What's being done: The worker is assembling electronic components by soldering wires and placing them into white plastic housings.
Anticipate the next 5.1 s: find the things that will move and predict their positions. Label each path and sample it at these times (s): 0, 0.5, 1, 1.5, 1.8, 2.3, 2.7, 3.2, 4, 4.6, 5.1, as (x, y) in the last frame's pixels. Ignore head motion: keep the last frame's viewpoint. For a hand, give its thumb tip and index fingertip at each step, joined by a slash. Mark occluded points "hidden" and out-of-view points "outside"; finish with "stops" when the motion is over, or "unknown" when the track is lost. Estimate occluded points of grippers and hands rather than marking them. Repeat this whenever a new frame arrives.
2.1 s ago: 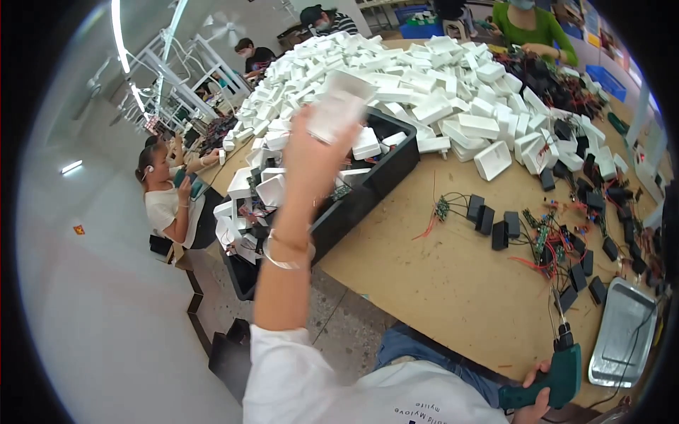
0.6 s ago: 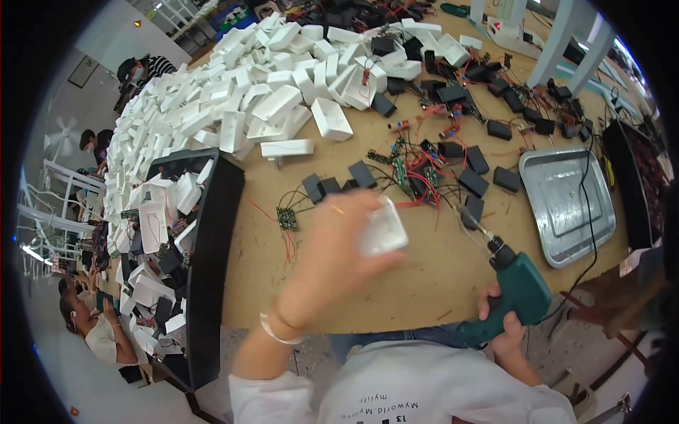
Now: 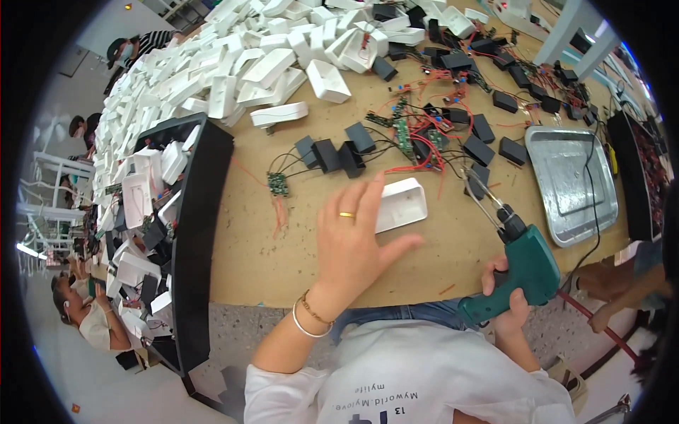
green soldering gun: (528, 263) (528, 259) (534, 255) (446, 208) (455, 202) (532, 198) (590, 196) (571, 203) (535, 273) (491, 286) hidden
white plastic housing: (397, 206) (376, 190) (376, 190) (376, 190) (376, 190) (376, 190) (376, 190) (376, 190) (402, 198) stops
circuit board with red wires and black box: (292, 170) (252, 180) (269, 202) (371, 257) (379, 249) (332, 259) (343, 244) (338, 244) (332, 244) stops
circuit board with red wires and black box: (309, 164) (274, 183) (284, 206) (379, 247) (392, 246) (461, 248) (542, 150) (519, 176) (528, 178) stops
left hand: (394, 227)/(369, 176) (220, 165)/(235, 162) (246, 162)/(253, 169) (332, 200)/(345, 206) (341, 220)/(359, 224) (310, 216)/(332, 228) (331, 209)/(347, 205) (364, 201)/(354, 199) (396, 222)/(392, 224) (396, 226)/(394, 225) (398, 229)/(395, 229)
right hand: (520, 292)/(498, 261) (519, 288)/(499, 255) (526, 286)/(502, 252) (388, 265)/(392, 229) (395, 263)/(404, 210) (471, 250)/(485, 201) (537, 189)/(558, 160) (527, 211)/(542, 183) (516, 310)/(502, 267) (466, 320)/(467, 285) unknown

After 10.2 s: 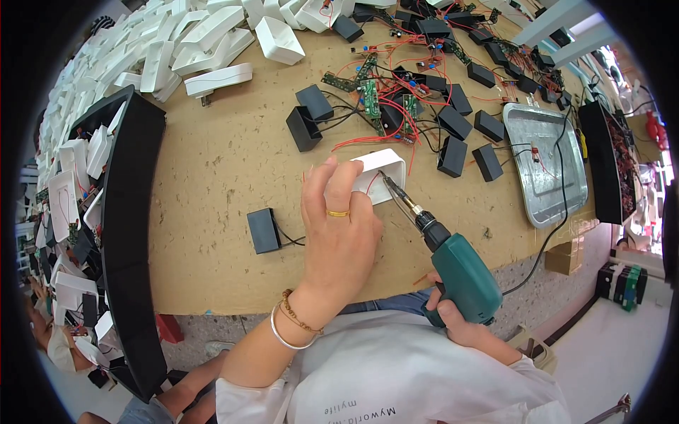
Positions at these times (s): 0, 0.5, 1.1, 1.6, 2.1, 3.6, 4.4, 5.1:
green soldering gun: (463, 272) (464, 272) (469, 277) (476, 281) (474, 279) (461, 288) (453, 278) (457, 270)
circuit board with red wires and black box: (282, 235) (283, 235) (284, 235) (309, 236) (317, 234) (284, 238) stops
left hand: (362, 213)/(357, 210) (362, 212)/(358, 209) (363, 213)/(357, 209) (287, 215)/(278, 200) (302, 193)/(297, 182) (370, 192)/(364, 186) (368, 189)/(371, 183) (371, 190)/(373, 183)
right hand: (433, 305)/(433, 289) (436, 306)/(431, 279) (444, 314)/(434, 279) (453, 319)/(443, 277) (449, 316)/(441, 273) (432, 315)/(431, 297) (425, 305)/(433, 277) (427, 299)/(430, 289)

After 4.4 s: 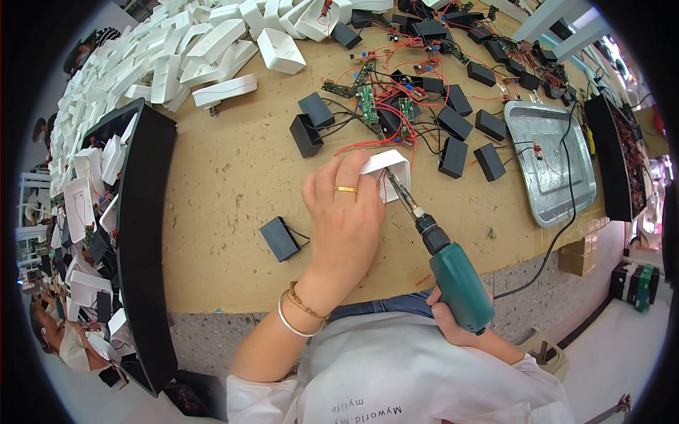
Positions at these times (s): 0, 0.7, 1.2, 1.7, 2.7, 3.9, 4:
green soldering gun: (457, 279) (462, 271) (464, 268) (467, 275) (494, 260) (490, 250) (492, 255)
right hand: (429, 306)/(437, 278) (431, 300)/(435, 290) (433, 298)/(437, 286) (435, 301)/(439, 286) (468, 291)/(454, 257) (470, 279)/(459, 247) (469, 283)/(460, 249)

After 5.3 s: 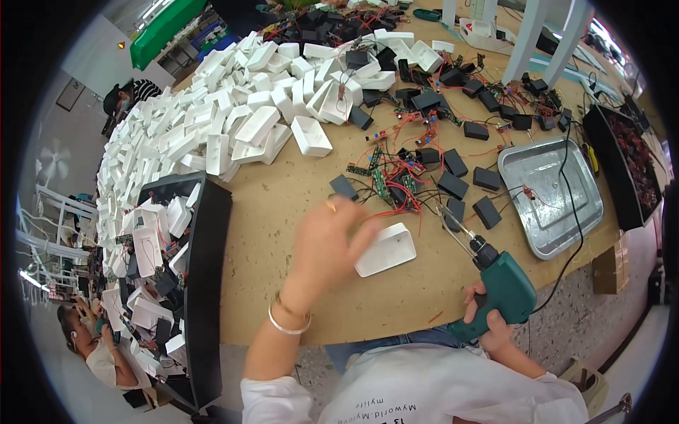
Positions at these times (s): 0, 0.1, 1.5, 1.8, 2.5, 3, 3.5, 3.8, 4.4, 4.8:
circuit board with red wires and black box: hidden hidden (320, 245) (332, 266) (346, 280) (346, 281) stops
left hand: (376, 222)/(367, 210) (373, 185)/(360, 180) (329, 243)/(334, 233) (359, 271)/(364, 264) (384, 290)/(382, 283) (385, 293)/(385, 281) (393, 320)/(384, 298) (387, 328)/(382, 314) (381, 325)/(374, 315) (383, 325)/(371, 321)

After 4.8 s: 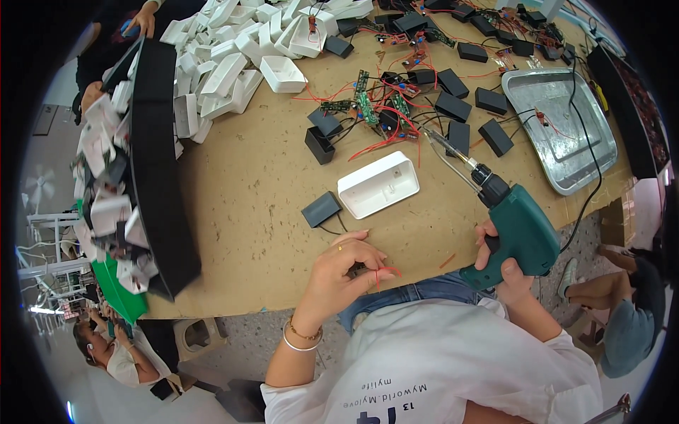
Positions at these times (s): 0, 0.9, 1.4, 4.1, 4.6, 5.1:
green soldering gun: (522, 227) (517, 260) (511, 266) (507, 243) (506, 242) (515, 248)
white plastic housing: (378, 184) (385, 179) (390, 178) hidden hidden (395, 173)
circuit board with red wires and black box: (339, 231) (322, 207) (321, 207) hidden hidden (329, 206)
left hand: (388, 274)/(373, 270) (388, 201)/(379, 204) (392, 201)/(385, 198) unknown
right hand: (509, 262)/(487, 225) (503, 298)/(481, 252) (489, 301)/(478, 283) (480, 282)/(481, 257) (482, 283)/(482, 254) (493, 285)/(484, 247)

